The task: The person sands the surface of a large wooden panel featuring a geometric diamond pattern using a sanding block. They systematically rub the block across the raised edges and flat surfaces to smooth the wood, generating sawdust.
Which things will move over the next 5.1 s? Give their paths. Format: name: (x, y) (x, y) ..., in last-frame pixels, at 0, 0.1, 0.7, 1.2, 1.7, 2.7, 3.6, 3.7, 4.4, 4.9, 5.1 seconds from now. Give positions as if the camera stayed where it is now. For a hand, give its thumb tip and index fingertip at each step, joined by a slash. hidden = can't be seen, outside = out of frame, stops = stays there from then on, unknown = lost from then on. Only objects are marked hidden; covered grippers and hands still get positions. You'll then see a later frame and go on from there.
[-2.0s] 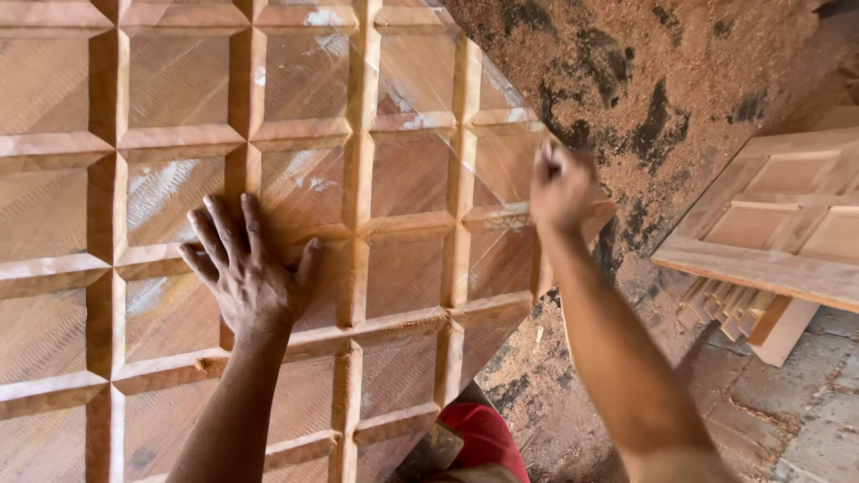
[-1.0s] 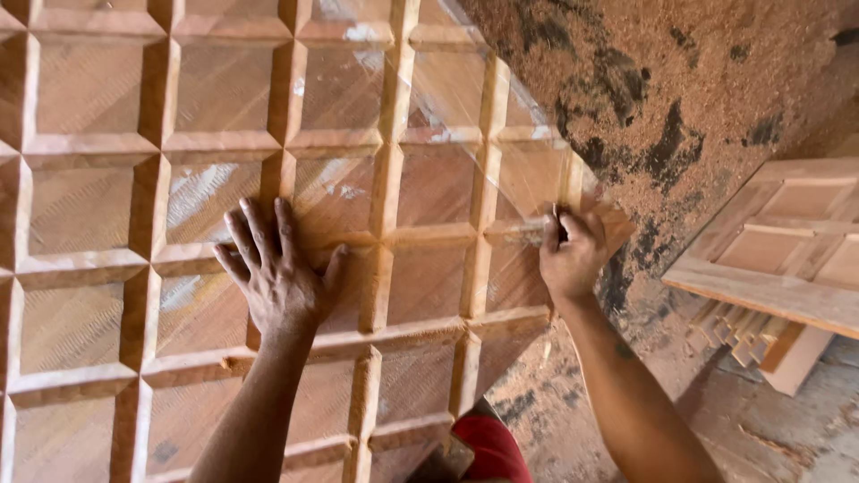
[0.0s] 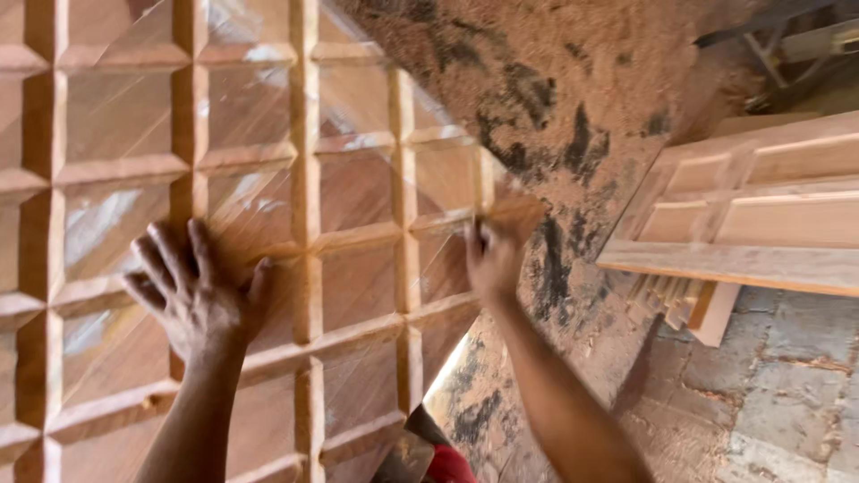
small sanding block: (481, 232) (478, 291) (483, 227) (480, 285) (481, 248) (499, 272) (506, 225) (511, 165) (495, 205) (502, 143) (499, 203)
left hand: (268, 262)/(187, 222) (269, 260)/(188, 219) (268, 259)/(190, 217) (270, 253)/(188, 213) (274, 258)/(197, 211) (274, 254)/(196, 212) (282, 257)/(203, 214) (283, 257)/(204, 213) (279, 262)/(206, 219) stops
right hand: (470, 229)/(472, 228) (469, 270)/(469, 267) (478, 226)/(478, 228) (472, 261)/(471, 257) (476, 240)/(477, 241) (496, 268)/(505, 280) (505, 202)/(511, 205) (508, 168)/(513, 172) (500, 181)/(499, 185) (505, 145)/(504, 155) (505, 181)/(505, 177)

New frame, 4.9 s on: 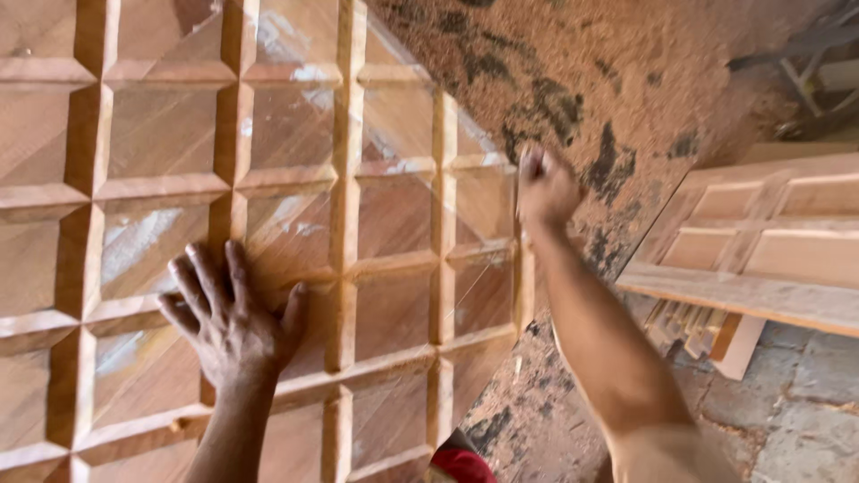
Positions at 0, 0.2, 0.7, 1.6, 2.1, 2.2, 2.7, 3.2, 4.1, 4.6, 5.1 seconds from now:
small sanding block: (529, 164) (525, 226) (525, 292) (531, 296) (561, 440) (567, 440) (597, 406) (622, 328) (608, 256) (620, 257) (536, 309)
left hand: (300, 288)/(227, 244) (301, 289)/(223, 247) (302, 289)/(223, 248) (305, 281)/(224, 241) (297, 288)/(214, 246) (288, 283)/(204, 246) (528, 405)/(484, 371) (564, 393)/(525, 353) (530, 416)/(494, 392) (559, 378)/(515, 400) outside
right hand: (531, 166)/(530, 176) (532, 204)/(532, 199) (527, 255)/(523, 262) (535, 260)/(533, 265) (557, 411)/(550, 422) (585, 423)/(576, 422) (608, 383)/(591, 382) (626, 316)/(615, 311) (613, 250)/(594, 240) (618, 264)/(596, 252) (545, 319)/(527, 307)

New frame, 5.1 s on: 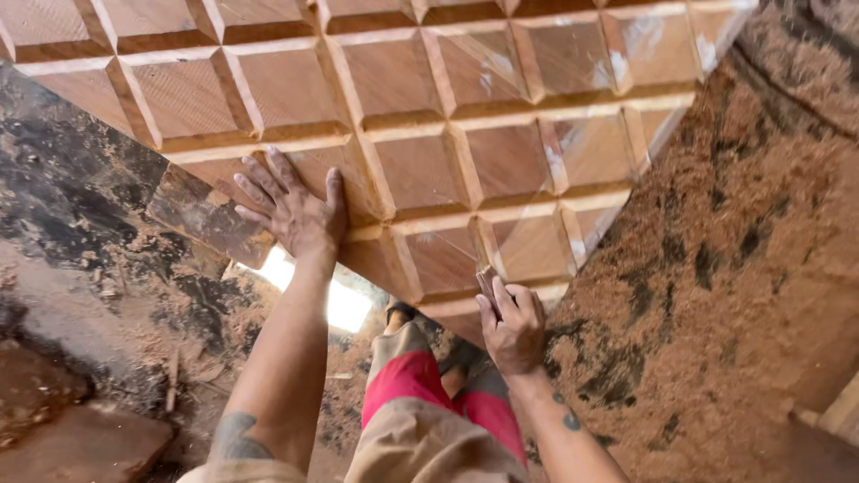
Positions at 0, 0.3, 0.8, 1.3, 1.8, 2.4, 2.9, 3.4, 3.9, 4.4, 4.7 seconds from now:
small sanding block: (490, 287) (472, 220) (485, 247) (482, 228) (475, 181) (497, 247) (490, 219) (480, 145) (482, 140) (507, 242) (504, 216)
left hand: (337, 171)/(268, 150) (346, 142)/(278, 118) (346, 124)/(278, 103) (346, 119)/(280, 97) (350, 121)/(288, 98) (352, 116)/(288, 93) (353, 117)/(288, 96) (353, 109)/(287, 87) (354, 106)/(289, 87) (349, 81)/(295, 63) (348, 79)/(306, 67)
right hand: (479, 297)/(493, 277) (469, 237)/(476, 224) (475, 236)/(480, 227) (476, 222)/(481, 222) (474, 196)/(478, 204) (487, 242)/(490, 240) (480, 214)/(485, 219) (475, 154)/(480, 169) (479, 157)/(486, 173) (494, 227)/(500, 239) (494, 213)/(501, 225)

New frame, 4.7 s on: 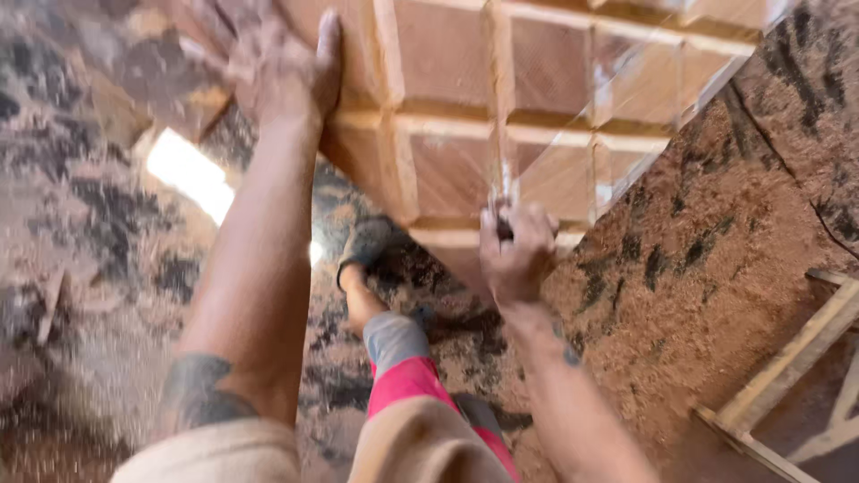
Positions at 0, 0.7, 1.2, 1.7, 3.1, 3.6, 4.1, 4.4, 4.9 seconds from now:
small sanding block: (501, 217) (501, 258) (507, 212) (504, 264) (510, 261) (505, 290) (502, 240) (509, 289) (499, 213)
left hand: (334, 4)/outside outside outside outside outside unknown
right hand: (490, 213)/(495, 226) (490, 249)/(494, 249) (493, 219)/(496, 225) (496, 240)/(499, 238) (499, 236)/(505, 237) (491, 274)/(497, 277) (493, 239)/(497, 248) (499, 276)/(502, 277) (491, 216)/(496, 227)

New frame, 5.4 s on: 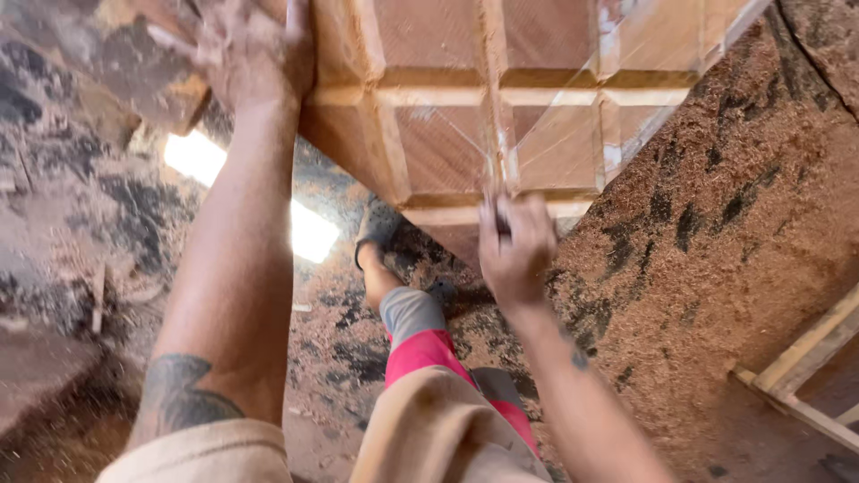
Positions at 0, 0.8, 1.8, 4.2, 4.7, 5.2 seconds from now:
small sanding block: (498, 215) (503, 221) (511, 239) (552, 264) (524, 245) (538, 368)
left hand: outside outside outside outside outside (407, 343)/(404, 297)
right hand: (490, 205)/(500, 213) (493, 214)/(498, 219) (497, 217)/(504, 224) (542, 264)/(571, 251) (512, 249)/(537, 241) (542, 338)/(536, 339)

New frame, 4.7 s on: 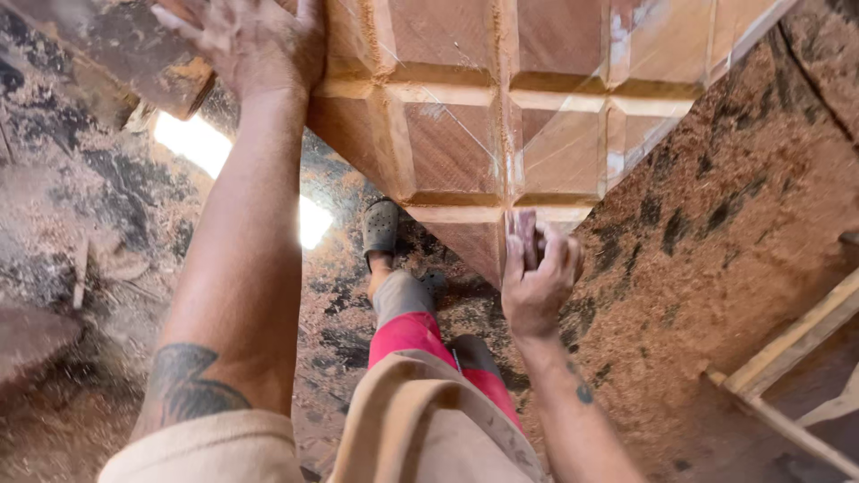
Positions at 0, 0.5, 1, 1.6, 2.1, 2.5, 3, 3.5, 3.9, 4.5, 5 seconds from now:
small sanding block: (525, 235) (532, 348) (401, 313) (411, 231) (392, 206) (413, 249) (397, 187) (401, 146) (403, 194) (413, 151) (403, 124)
left hand: outside (420, 307)/(418, 268) (398, 314)/(378, 302) (430, 261)/(405, 235) (411, 243)/(385, 205) (428, 262)/(409, 226) (425, 217)/(407, 171) (429, 200)/(412, 153) (423, 222)/(412, 180) (429, 194)/(416, 151) (433, 165)/(413, 121)
right hand: (514, 237)/(537, 232) (537, 320)/(532, 321) (588, 96)/(616, 67) outside outside outside outside outside outside outside outside

